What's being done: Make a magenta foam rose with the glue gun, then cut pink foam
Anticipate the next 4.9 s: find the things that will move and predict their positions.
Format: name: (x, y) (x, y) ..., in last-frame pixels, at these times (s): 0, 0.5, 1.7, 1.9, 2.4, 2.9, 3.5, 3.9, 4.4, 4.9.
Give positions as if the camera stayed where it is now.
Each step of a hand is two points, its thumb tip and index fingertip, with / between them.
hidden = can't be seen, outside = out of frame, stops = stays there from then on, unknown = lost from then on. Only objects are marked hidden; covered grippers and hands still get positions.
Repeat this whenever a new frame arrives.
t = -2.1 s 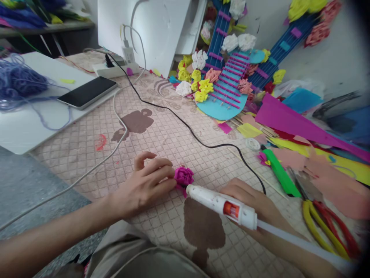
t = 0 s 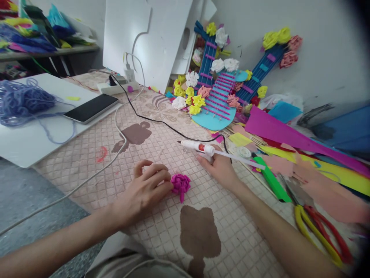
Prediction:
magenta foam rose: (180, 184) (182, 184) (184, 180) (184, 178) (184, 174) (184, 173) (182, 168) (181, 166) (181, 167) (181, 170)
white hot glue gun: (198, 148) (198, 148) (196, 151) (197, 151) (197, 151) (199, 150) (228, 171) (219, 177) (215, 179) (248, 157)
left hand: (171, 187)/(174, 189) (173, 187)/(176, 189) (180, 188)/(178, 181) (179, 186)/(179, 176) (180, 180)/(182, 162) (181, 180)/(182, 158) (177, 175)/(179, 152) (178, 174)/(182, 155) (178, 175)/(183, 155) (178, 177)/(179, 152)
right hand: (199, 156)/(200, 151) (202, 159)/(202, 153) (201, 161)/(202, 155) (201, 162)/(202, 156) (201, 162)/(202, 156) (204, 161)/(205, 156) (222, 178)/(226, 180) (217, 184)/(220, 184) (214, 185)/(215, 184) (231, 166)/(230, 163)

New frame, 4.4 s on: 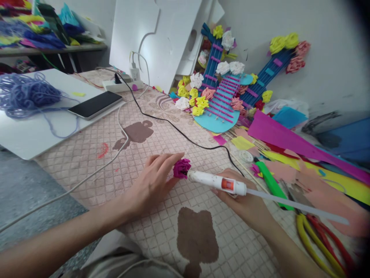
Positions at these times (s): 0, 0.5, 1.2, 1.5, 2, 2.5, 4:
white hot glue gun: (216, 181) (250, 161) (218, 178) (216, 179) (224, 173) (207, 144) (213, 165)
left hand: (178, 176)/(184, 156) (177, 178)/(179, 152) (174, 176)/(177, 151) (175, 177)/(179, 153) (176, 177)/(178, 152) (177, 180)/(179, 152) (169, 172)/(171, 147)
right hand: (214, 188)/(215, 187) (232, 169)/(232, 167) (217, 185)/(221, 186) (215, 187)/(219, 189) (219, 180)/(221, 180) (205, 154)/(205, 154) (209, 174)/(215, 174)

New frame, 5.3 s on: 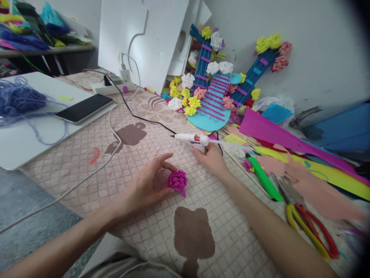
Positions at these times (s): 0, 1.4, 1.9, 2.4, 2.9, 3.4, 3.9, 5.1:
white hot glue gun: (192, 139) (189, 139) (183, 141) stops
thin wooden skewer: (246, 171) (246, 171) (246, 171) (246, 171) (246, 171) (242, 163) (244, 166) (204, 196)
left hand: (172, 188)/(173, 156) (172, 191)/(177, 162) stops
right hand: (192, 148)/(193, 146) (196, 149)/(195, 143) (190, 152)/(191, 146) (193, 153)/(194, 145) (194, 154)/(195, 144) (232, 164)/(231, 160) (241, 163)/(239, 166) (202, 198)/(196, 198)

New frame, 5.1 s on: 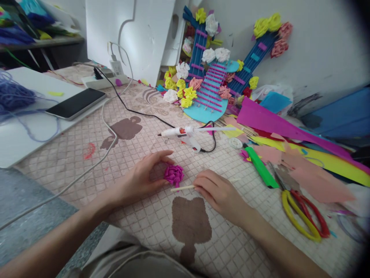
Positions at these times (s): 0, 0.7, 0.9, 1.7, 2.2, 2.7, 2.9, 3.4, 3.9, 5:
thin wooden skewer: (199, 185) (200, 186) (200, 185) (202, 188) (204, 190) (206, 190) (207, 190) stops
left hand: (167, 180)/(173, 153) (156, 181)/(175, 157) (156, 184)/(174, 158) (168, 187)/(176, 174) (169, 189)/(171, 188) (171, 187)/(173, 188) (174, 188)/(175, 189) stops
right hand: (198, 188)/(193, 188) (198, 187)/(192, 189) (197, 187)/(192, 189) (193, 189)/(190, 192) (192, 190)/(190, 193) (184, 192)/(183, 190) (180, 190)/(182, 192) (181, 189)/(181, 192) (181, 190)/(180, 192) (183, 189)/(179, 188)

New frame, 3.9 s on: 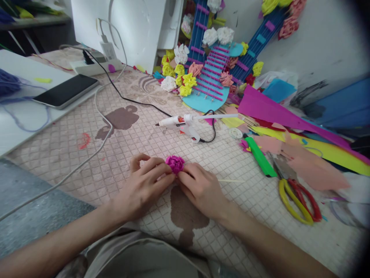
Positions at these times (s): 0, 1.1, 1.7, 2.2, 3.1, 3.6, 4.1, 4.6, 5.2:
white hot glue gun: (178, 121) (178, 121) (178, 121) (178, 121) (178, 120) (200, 125) (212, 179) (205, 178) (204, 177)
thin wooden skewer: (207, 180) (207, 181) (207, 180) (208, 181) hidden hidden (250, 166) stops
left hand: (173, 180)/(176, 179) (171, 178)/(175, 176) (171, 180)/(176, 177) (172, 179)/(173, 176) (165, 178)/(169, 179) (167, 177)/(169, 178) (165, 175)/(170, 177) (167, 175)/(171, 175) (170, 175)/(171, 176)
right hand: (180, 180)/(179, 181) (182, 178)/(178, 178) (182, 179)/(178, 180) (183, 178)/(181, 179) (199, 139)/(200, 130) (198, 142)/(200, 141) (213, 186)/(211, 185) (209, 185)/(211, 188) (209, 185)/(214, 189)

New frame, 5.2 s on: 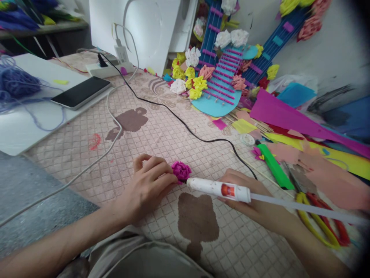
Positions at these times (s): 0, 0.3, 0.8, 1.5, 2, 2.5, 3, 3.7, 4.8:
magenta foam rose: (182, 171) (181, 170) (181, 167) (181, 167) (182, 165) (178, 161) (165, 143) (163, 142) (181, 152)
white hot glue gun: (218, 188) (220, 188) (224, 184) (225, 184) (230, 186) (233, 179) (217, 156) (166, 105) (162, 107)
left hand: (178, 182)/(180, 182) (179, 181)/(179, 182) (178, 176)/(178, 178) (180, 174)/(181, 166) (181, 172)/(187, 156) (176, 168)/(182, 145) (167, 150)/(166, 123) (164, 148)/(164, 119) (178, 157)/(186, 129)
right hand: (220, 195)/(226, 200) (221, 195)/(228, 200) (222, 192)/(231, 196) (222, 193)/(233, 196) (225, 192)/(238, 197) (228, 186)/(234, 188) (214, 166)/(219, 168) (167, 118)/(168, 119) (186, 125)/(182, 114)

